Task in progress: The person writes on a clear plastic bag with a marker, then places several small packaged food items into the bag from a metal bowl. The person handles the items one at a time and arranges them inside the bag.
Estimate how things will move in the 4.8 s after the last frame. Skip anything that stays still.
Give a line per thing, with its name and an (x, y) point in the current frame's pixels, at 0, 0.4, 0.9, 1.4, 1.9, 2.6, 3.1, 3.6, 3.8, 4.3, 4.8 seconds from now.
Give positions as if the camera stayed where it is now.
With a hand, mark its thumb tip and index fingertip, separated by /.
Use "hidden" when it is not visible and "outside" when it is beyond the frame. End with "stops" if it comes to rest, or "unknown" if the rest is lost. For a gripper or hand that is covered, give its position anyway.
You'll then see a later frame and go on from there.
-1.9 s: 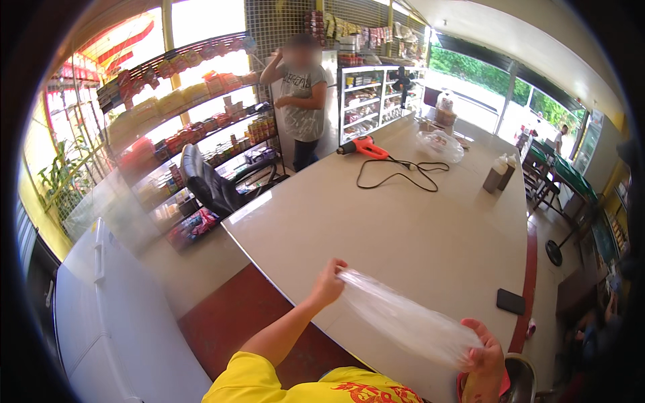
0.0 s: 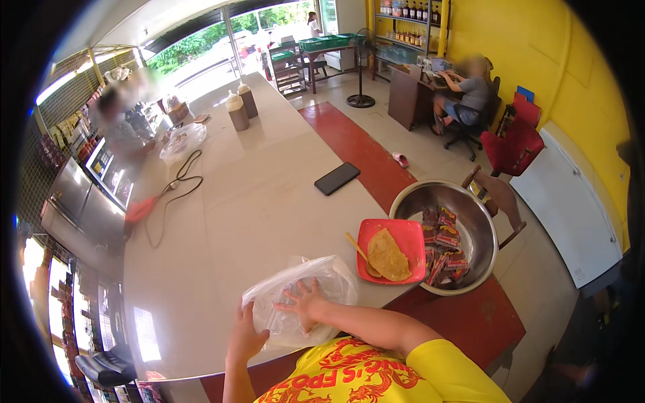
clear plastic bag: (300, 297) (295, 294) (298, 290) (298, 288) (293, 294) (289, 292) (268, 302) (260, 321) (264, 324) (273, 318) (277, 286)
red and yellow food packets: (437, 268) (437, 268) (437, 268) (437, 268) (437, 268) (437, 268) (437, 268) (430, 257) (428, 254) (427, 263) (473, 186)
left hand: (267, 334)/(250, 300) (265, 327)/(243, 303) (273, 326)/(248, 303) (276, 318)/(255, 296) (271, 311)/(252, 293) (260, 311)/(231, 287) (245, 316)/(226, 289) (270, 344)/(247, 329) (276, 344)/(250, 337) (282, 338)/(260, 334) (266, 314)/(238, 300)
right hand: (309, 334)/(277, 305) (294, 307)/(272, 293) (302, 329)/(277, 304) (298, 319)/(288, 302) (328, 301)/(320, 290) (462, 259)/(464, 253) (442, 275)/(444, 274) (419, 259)/(427, 255) (417, 260)/(431, 253) (422, 263)/(421, 262) (486, 196)/(480, 193)

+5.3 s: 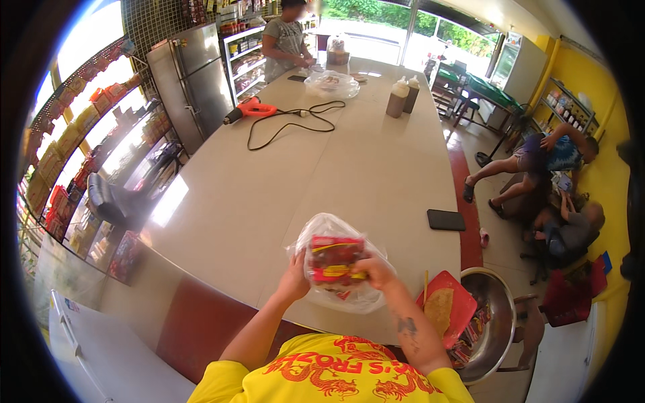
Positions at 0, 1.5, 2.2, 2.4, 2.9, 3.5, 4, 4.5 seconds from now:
clear plastic bag: (338, 264) (290, 257) (266, 254) (272, 250) (321, 238) (348, 249) (346, 250) (341, 259)
red and yellow food packets: hidden (432, 343) (425, 341) (430, 345) (484, 358) (497, 338) (454, 320) (391, 327)
left hand: (309, 279)/(302, 247) (254, 286)/(258, 268) (229, 292)/(224, 272) (237, 284)/(230, 261) (265, 257)/(271, 231) (300, 268)/(303, 237) (284, 261)/(288, 236) (298, 264)/(313, 232)
right hand: (353, 268)/(344, 252) (429, 355)/(426, 356) (423, 340)/(421, 339) (433, 345)/(431, 344) (485, 364)/(484, 358) (495, 358)/(500, 345) (458, 329)/(459, 325) (402, 335)/(401, 326)

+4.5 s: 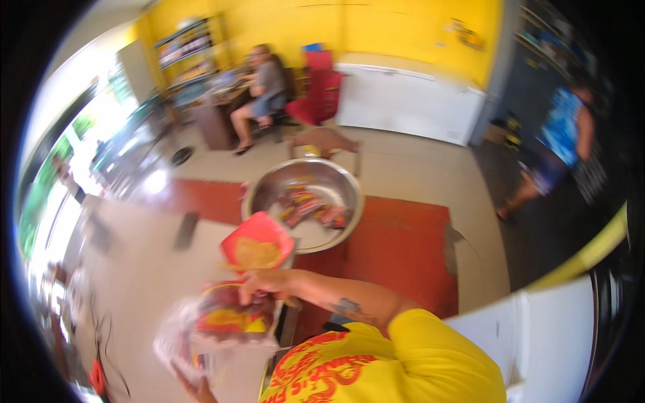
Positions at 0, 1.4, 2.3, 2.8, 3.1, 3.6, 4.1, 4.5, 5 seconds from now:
clear plastic bag: (197, 341) (191, 365) (205, 358) (207, 376) (197, 384) outside (218, 379) (202, 359) (189, 349)
red and yellow food packets: (234, 312) (191, 351) (197, 348) (197, 348) (197, 348) (197, 348) (197, 348) hidden hidden
red and yellow food packets: (331, 216) hidden hidden (323, 210) (335, 225) (335, 230) (307, 182) (186, 338) (208, 365)
left hand: (202, 378)/(174, 361) (206, 395)/(176, 394) (219, 392)/(194, 399) (205, 397)/(179, 394) (217, 388)/(194, 388) outside (221, 397)/(194, 399) (212, 381)/(171, 378) outside
right hand: (244, 301)/(239, 301) (240, 376)/(213, 358) (240, 344)/(223, 344) (317, 189)/(316, 191) (332, 208)/(340, 205) (331, 220)/(338, 222) (312, 182)/(306, 175) (197, 326)/(181, 321) (210, 309)/(186, 294)

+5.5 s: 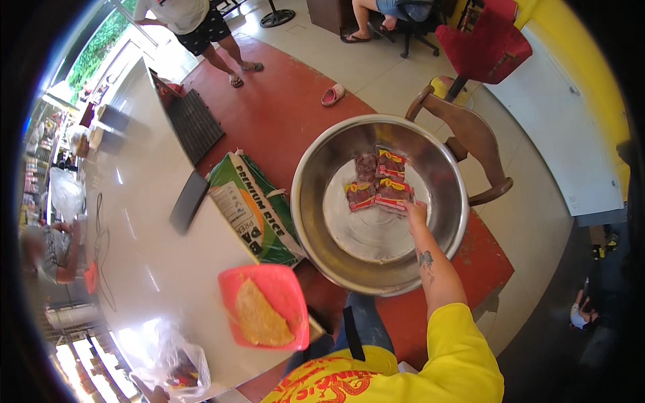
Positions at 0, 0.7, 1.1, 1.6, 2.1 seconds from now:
clear plastic bag: (173, 363) (174, 366) (179, 360) (155, 384) (170, 362)
red and yellow food packets: (394, 195) (400, 201) (363, 189) (182, 363) (160, 374)
left hand: (163, 388)/(132, 369) (149, 388)/(121, 368) (161, 392)/(132, 372) outside/(134, 388) (161, 399)/(134, 383)
right hand: (403, 198)/(415, 199) (404, 203)/(406, 198) (370, 212)/(369, 182) (178, 370)/(174, 367) (173, 395)/(151, 370)

